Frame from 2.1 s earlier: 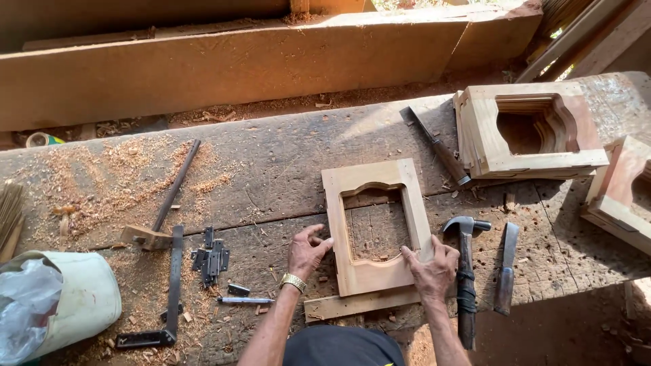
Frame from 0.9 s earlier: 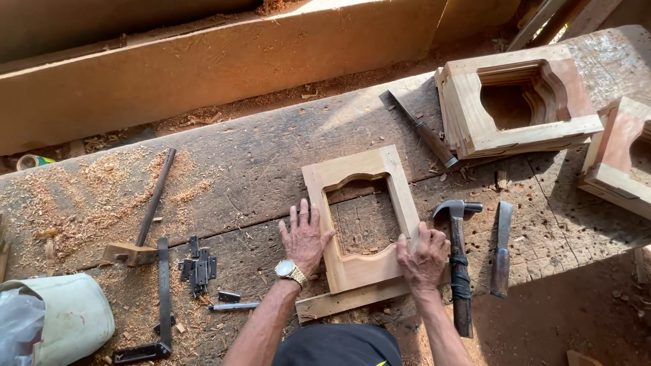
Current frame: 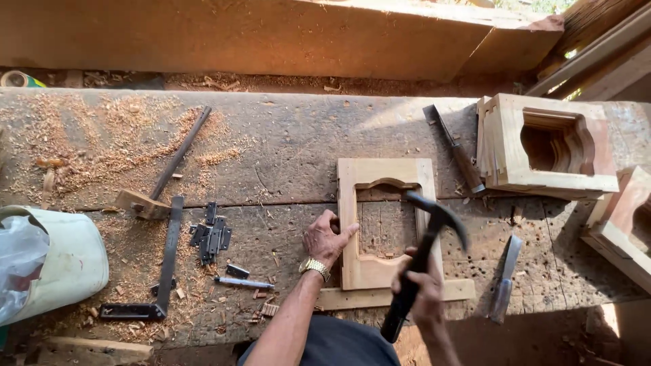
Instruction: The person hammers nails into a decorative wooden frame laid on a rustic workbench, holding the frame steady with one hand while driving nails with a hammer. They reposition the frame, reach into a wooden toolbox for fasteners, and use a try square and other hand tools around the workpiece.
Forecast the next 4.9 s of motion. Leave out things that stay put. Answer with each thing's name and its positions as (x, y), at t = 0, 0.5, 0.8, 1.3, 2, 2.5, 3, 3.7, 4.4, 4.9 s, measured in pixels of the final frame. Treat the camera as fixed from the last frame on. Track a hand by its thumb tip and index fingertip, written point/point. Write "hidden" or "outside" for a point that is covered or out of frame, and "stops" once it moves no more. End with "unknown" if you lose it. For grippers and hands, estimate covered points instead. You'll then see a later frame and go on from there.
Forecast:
claw hammer with black wrapped handle: (420, 256) (377, 226) (374, 215) (414, 234) (465, 272) (472, 267) stops
left hand: (358, 225)/(337, 222) (364, 230)/(345, 214) (369, 229)/(348, 226) (365, 228)/(344, 226) (357, 235)/(336, 230) (344, 245)/(333, 233) (327, 252)/(320, 243) (352, 249)/(351, 219) (348, 218)/(331, 209) (348, 223)/(334, 209)
right hand: (409, 274)/(407, 250) (368, 239)/(375, 210) (374, 238)/(379, 209) (406, 253)/(406, 249) (458, 267)/(473, 251) (411, 249)/(436, 244) (426, 253)/(437, 246) (424, 260)/(430, 261) (425, 259)/(430, 259) (426, 268)/(430, 261)

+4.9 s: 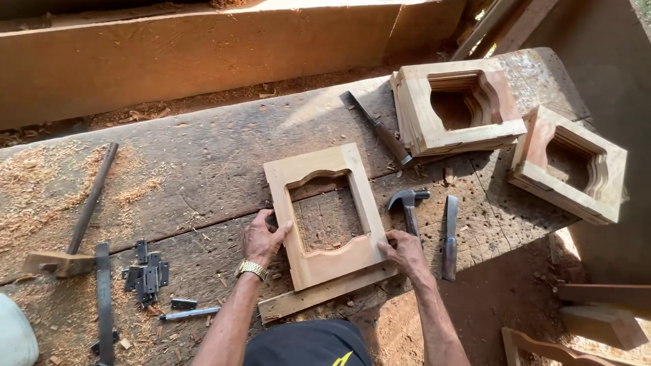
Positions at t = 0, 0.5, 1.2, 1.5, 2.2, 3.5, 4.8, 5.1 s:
left hand: (291, 224)/(276, 213) (306, 225)/(281, 219) (314, 196)/(291, 160) (313, 161)/(315, 156) (298, 169)/(290, 142) (302, 294)/(289, 267) (304, 241)/(280, 241) (305, 242)/(279, 243)
right hand: (379, 248)/(382, 240) (379, 246)/(383, 240) (370, 244)/(381, 233) (375, 242)/(386, 231) (397, 243)/(404, 230) (374, 245)/(391, 241) (389, 258)/(402, 238) (405, 261)/(419, 240)

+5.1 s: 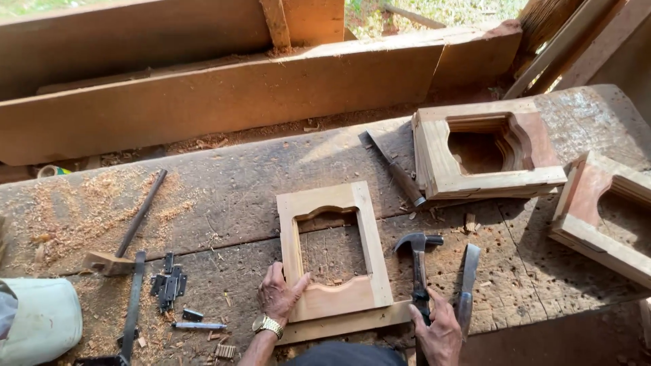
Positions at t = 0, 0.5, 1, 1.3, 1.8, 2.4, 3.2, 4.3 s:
right hand: (412, 310)/(431, 289) (414, 311)/(431, 289) (412, 305)/(429, 284) (385, 306)/(392, 280) (384, 305)/(390, 290) (385, 302)/(389, 279) stops

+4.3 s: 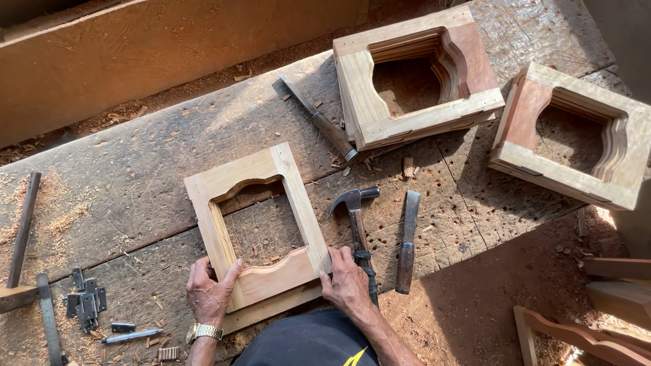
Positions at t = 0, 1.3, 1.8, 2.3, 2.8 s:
left hand: (240, 263)/(213, 261) (242, 264)/(216, 261) (243, 263)/(216, 260) (243, 264)/(216, 263) (188, 336)/(197, 307)

